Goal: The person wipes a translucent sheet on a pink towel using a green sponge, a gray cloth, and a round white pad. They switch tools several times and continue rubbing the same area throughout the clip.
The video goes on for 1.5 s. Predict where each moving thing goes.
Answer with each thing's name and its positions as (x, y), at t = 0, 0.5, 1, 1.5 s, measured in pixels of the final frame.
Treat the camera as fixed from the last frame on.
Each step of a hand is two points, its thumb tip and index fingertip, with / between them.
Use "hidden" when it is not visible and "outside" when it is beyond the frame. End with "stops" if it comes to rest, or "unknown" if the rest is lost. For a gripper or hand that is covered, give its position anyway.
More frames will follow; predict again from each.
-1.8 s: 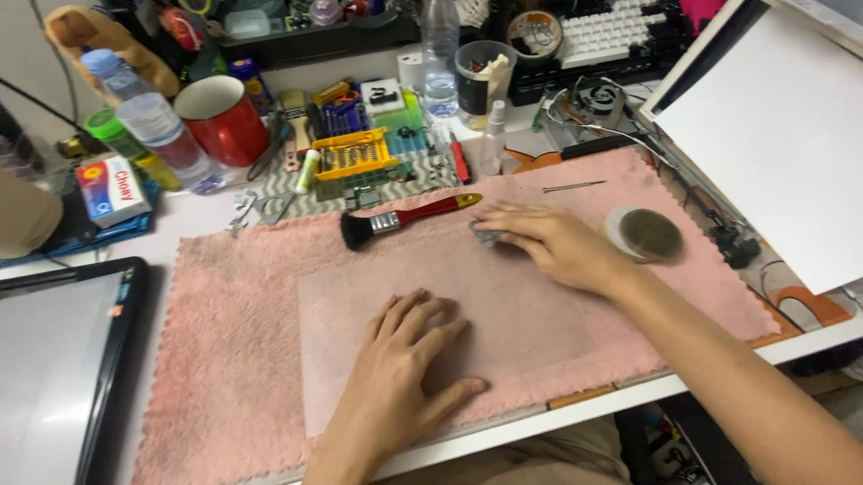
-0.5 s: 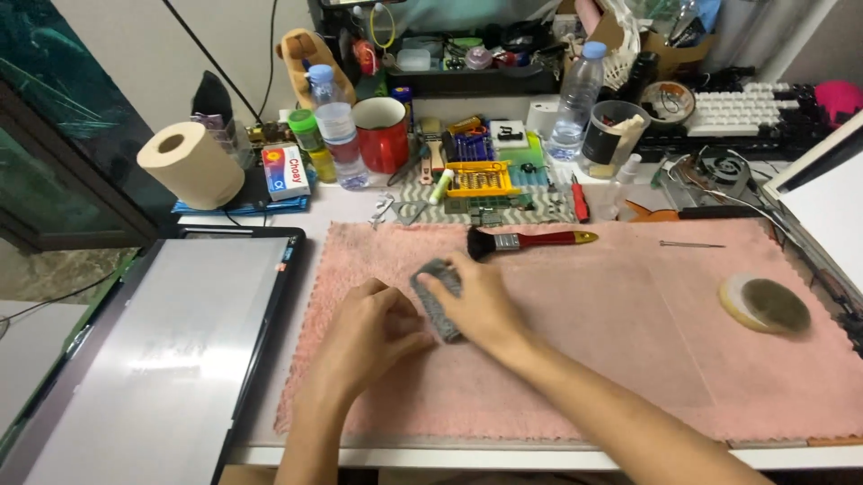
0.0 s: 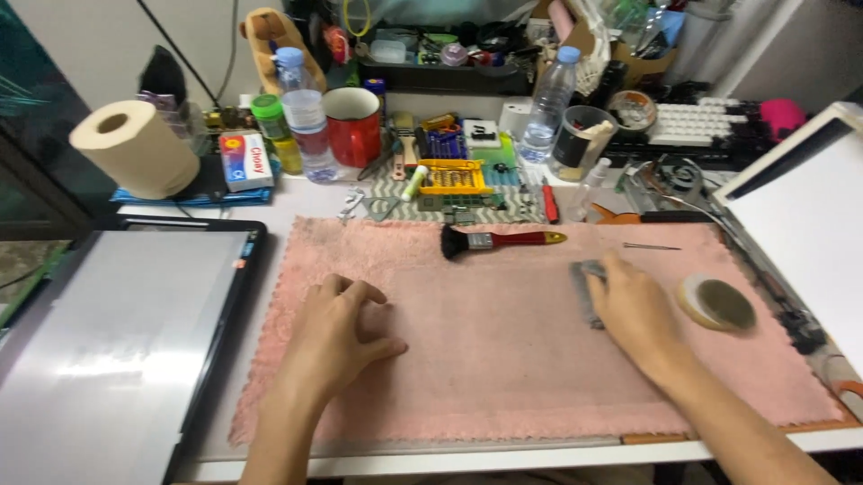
gray folded cloth: (589, 292) (432, 306) (565, 310) (481, 319)
left hand: (402, 350)/(383, 306) (397, 350)/(373, 281) (396, 345)/(375, 287) (382, 333)/(381, 304)
right hand: (586, 275)/(597, 273) (432, 278)/(428, 273) (575, 289)/(579, 290) (486, 287)/(479, 289)

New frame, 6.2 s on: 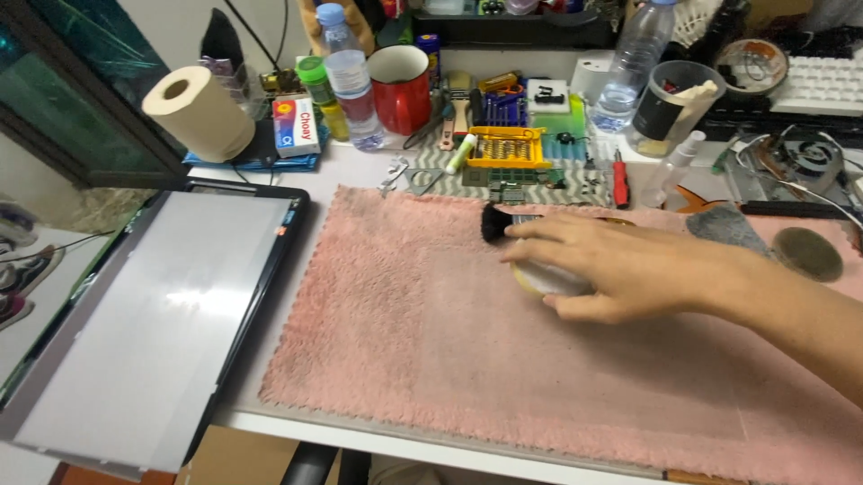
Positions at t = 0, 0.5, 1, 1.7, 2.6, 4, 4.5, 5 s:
round white and yellow pad: (546, 278) (531, 269) (451, 275) (552, 287) (466, 295) (696, 354) (455, 361) (663, 369)
right hand: (550, 304)/(501, 259) (535, 295)/(485, 249) (454, 299)/(428, 264) (560, 315)/(532, 272) (465, 334)/(431, 293) (694, 388)/(669, 338) (457, 406)/(427, 366) (668, 406)/(640, 347)

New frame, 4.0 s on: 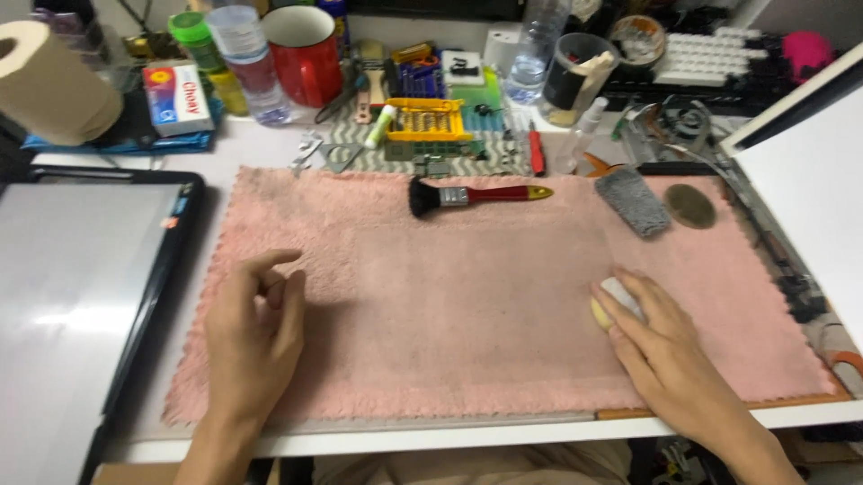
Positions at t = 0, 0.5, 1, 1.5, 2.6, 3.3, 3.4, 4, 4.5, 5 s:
round white and yellow pad: (615, 303) (397, 343) (591, 320) (372, 263) (404, 248) (433, 251) (424, 272) (450, 263) (486, 269) (485, 253)
left hand: (295, 276)/(298, 259) (285, 281)/(288, 260) (301, 285)/(299, 260) (289, 276)/(300, 255) (369, 320)/(352, 294) stops
right hand: (615, 334)/(592, 292) (403, 389)/(367, 353) (597, 353)/(570, 303) (380, 288)/(353, 263) (413, 270)/(392, 259) (436, 274)/(407, 265) (429, 299)/(399, 292) (452, 287)/(423, 278) (482, 295)/(456, 285) (480, 276)/(455, 267)

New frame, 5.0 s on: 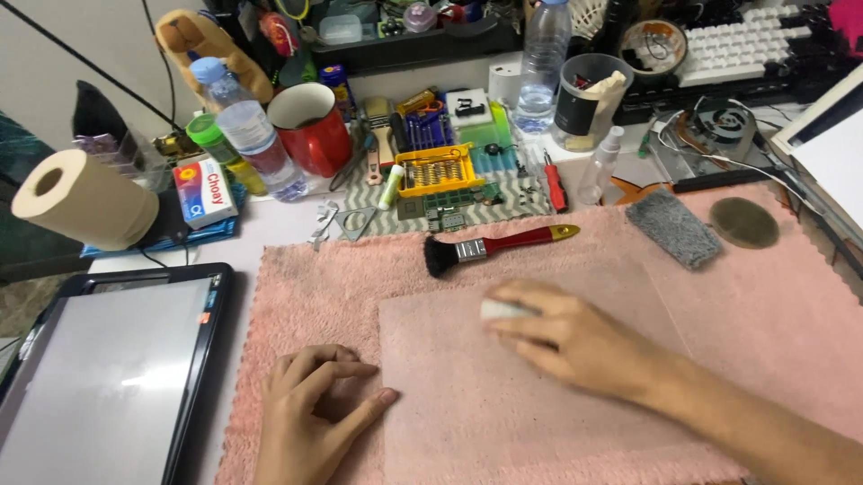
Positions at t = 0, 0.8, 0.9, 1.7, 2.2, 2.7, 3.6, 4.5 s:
round white and yellow pad: (506, 314) (556, 329) (547, 298) (579, 332) (607, 291) (613, 356) (579, 334) (539, 374)
right hand: (504, 341)/(477, 332) (573, 357)/(539, 349) (554, 326)/(524, 311) (594, 350)/(559, 323) (599, 309)/(578, 280) (614, 381)/(577, 340) (586, 359)/(552, 323) (563, 398)/(522, 375)

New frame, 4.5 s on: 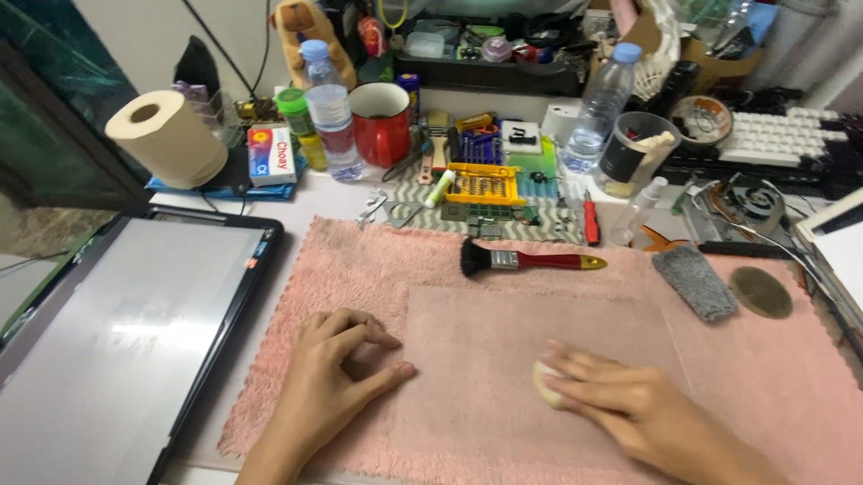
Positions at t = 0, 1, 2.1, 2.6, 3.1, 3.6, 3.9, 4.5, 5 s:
round white and yellow pad: (552, 381) (502, 338) (465, 336) (417, 351) (447, 350) (415, 372) (471, 361) (485, 404) (515, 381)
left hand: (412, 372)/(398, 352) (414, 371)/(396, 350) (392, 344)/(401, 335) (372, 334)/(389, 315) (371, 332)/(385, 303) (376, 336)/(392, 321) (388, 336)/(383, 338) (380, 343)/(386, 346) (387, 345)/(379, 342)
right hand: (570, 409)/(536, 379) (516, 363)/(485, 331) (484, 360)/(451, 338) (424, 371)/(396, 355) (460, 364)/(433, 354) (433, 399)/(401, 376) (481, 390)/(453, 358) (511, 428)/(471, 418) (535, 413)/(500, 379)

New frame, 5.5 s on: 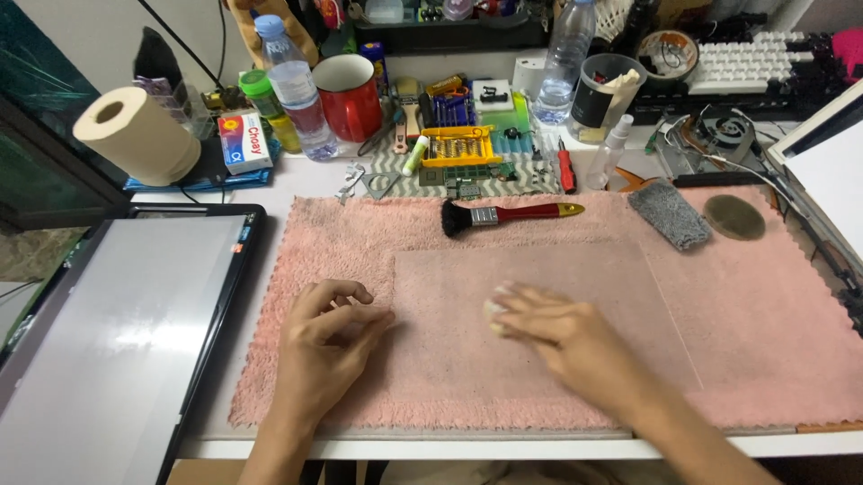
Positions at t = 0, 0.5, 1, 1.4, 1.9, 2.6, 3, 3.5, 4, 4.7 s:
round white and yellow pad: (502, 311) (505, 345) (547, 352) (571, 344) (575, 315) (611, 333) (610, 333) (611, 297) (617, 361) (538, 334)
right hand: (511, 334)/(482, 315) (523, 375)/(489, 346) (568, 374)/(531, 359) (590, 368)/(555, 353) (589, 344)/(560, 315) (631, 353)/(593, 333) (630, 357)/(593, 333) (621, 320)/(592, 296) (635, 397)/(600, 365) (552, 363)/(519, 331)

